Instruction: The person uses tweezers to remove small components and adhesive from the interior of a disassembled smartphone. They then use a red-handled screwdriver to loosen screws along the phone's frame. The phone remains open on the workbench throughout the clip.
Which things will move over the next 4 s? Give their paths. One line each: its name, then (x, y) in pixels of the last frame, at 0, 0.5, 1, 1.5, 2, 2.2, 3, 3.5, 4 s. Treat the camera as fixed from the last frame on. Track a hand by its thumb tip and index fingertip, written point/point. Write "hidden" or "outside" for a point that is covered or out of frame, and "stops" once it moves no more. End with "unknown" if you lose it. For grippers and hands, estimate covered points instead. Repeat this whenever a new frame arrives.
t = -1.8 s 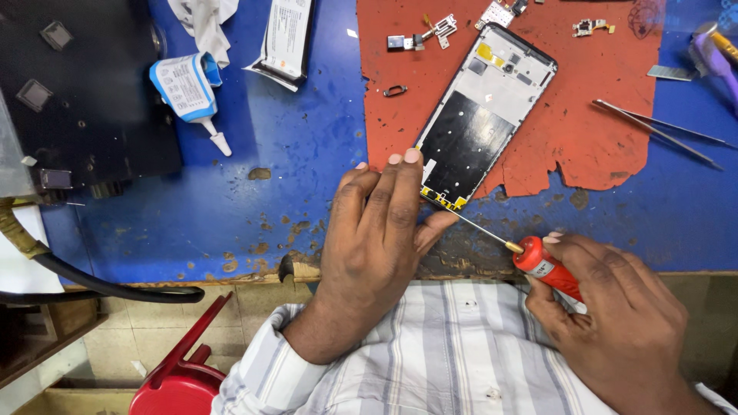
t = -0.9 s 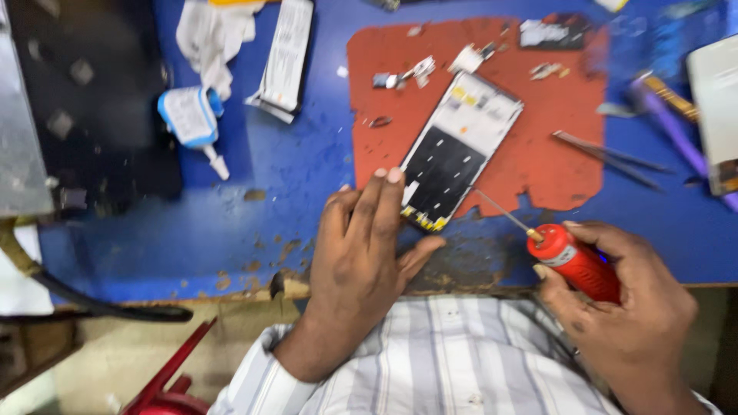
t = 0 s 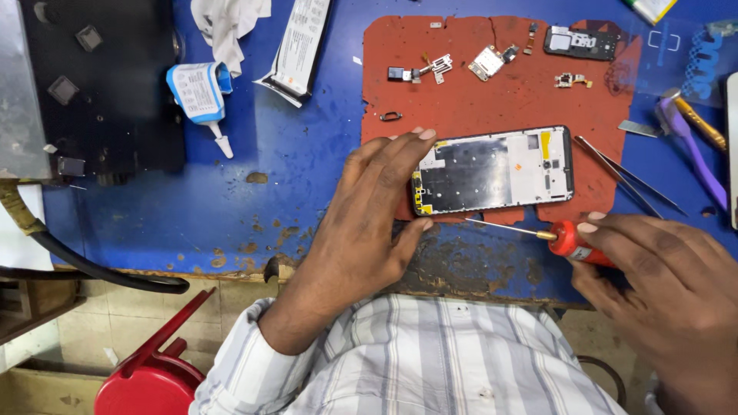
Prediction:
red-handled screwdriver: (580, 243) (573, 219) (559, 226) (566, 233) (614, 239) (638, 240) (610, 234) (575, 225) (553, 225)
left hand: (427, 228)/(428, 133) (414, 216)/(429, 144) (418, 217)/(426, 143) (413, 217)/(423, 140) (415, 216)/(418, 149) (415, 216)/(424, 151) (421, 214)/(427, 153) (416, 211)/(419, 156) (408, 209)/(414, 159)
right hand: (573, 255)/(592, 225) (577, 223)/(579, 202) (566, 232)/(567, 211) (576, 248)/(577, 220) (616, 254)/(630, 218) (646, 257)/(653, 218) (636, 249)/(616, 209) (601, 243)/(581, 202) (579, 233)/(556, 201)

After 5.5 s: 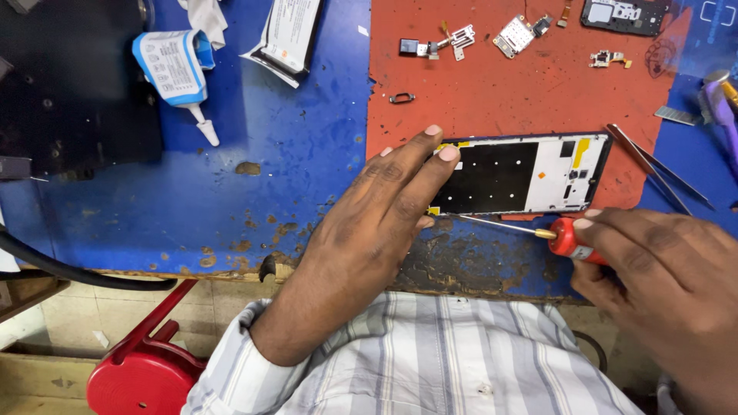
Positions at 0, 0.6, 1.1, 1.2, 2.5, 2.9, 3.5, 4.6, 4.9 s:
disassembled smartphone frame: (517, 175) (517, 174) (529, 169) (529, 169) (529, 169) (536, 180) (443, 179) (539, 159) (525, 161)
red-handled screwdriver: (577, 241) (553, 242) (573, 284) (569, 310) (703, 237) (727, 229) (737, 237) (727, 241) (714, 233)
left hand: (422, 216)/(449, 151) (424, 221)/(448, 151) (455, 259)/(486, 237) (455, 272)/(458, 260) (434, 203)/(408, 123) (494, 245)/(482, 144) (505, 133)/(485, 21) (490, 211)/(521, 106) (457, 211)/(483, 121)
right hand: (589, 247)/(591, 232) (565, 249)/(563, 234) (559, 314)/(583, 254) (556, 342)/(561, 273) (673, 254)/(727, 197) (698, 233)/outside (705, 247)/outside (714, 260)/outside (710, 247)/outside

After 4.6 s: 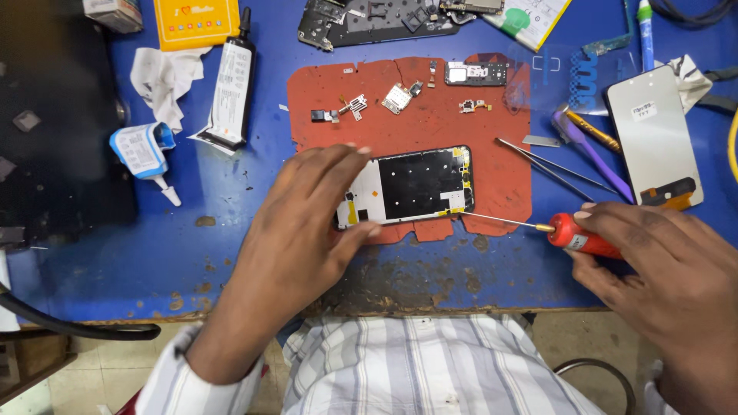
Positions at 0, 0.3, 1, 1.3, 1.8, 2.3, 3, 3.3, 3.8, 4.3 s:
red-handled screwdriver: (577, 236) (575, 232) (588, 229) (581, 228) (575, 226) (573, 225) (575, 224) (566, 226) (565, 229) (563, 232)
left hand: (370, 231)/(364, 153) (355, 235)/(348, 165) (354, 234)/(338, 175) (357, 234)/(335, 171) (356, 231)/(343, 172) stops
right hand: (577, 254)/(589, 215) (580, 244)/(586, 218) (596, 233)/(593, 216) (591, 233)/(588, 221) (586, 242)/(590, 222) (578, 229)/(584, 218) (581, 233)/(585, 217) (584, 219)/(579, 216) (571, 240)/(581, 227) (565, 246)/(576, 229)

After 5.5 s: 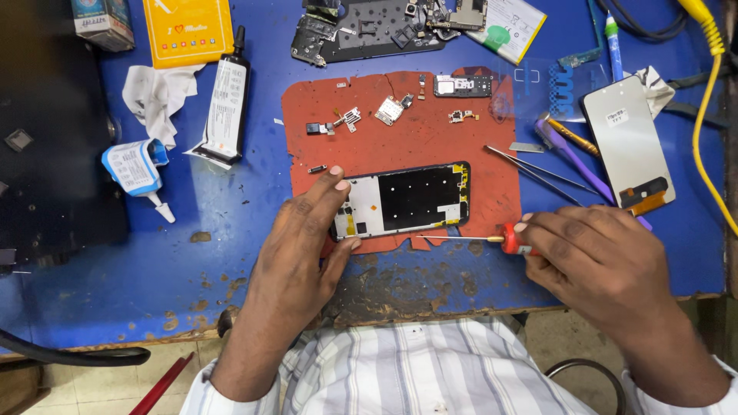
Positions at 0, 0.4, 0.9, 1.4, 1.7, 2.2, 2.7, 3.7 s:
right hand: (529, 242)/(529, 229) (535, 244)/(545, 232) (534, 245)/(537, 233) (523, 242)/(522, 233) (520, 246)/(517, 232) (538, 245)/(536, 235) (526, 243)/(529, 236) (520, 245)/(520, 234)

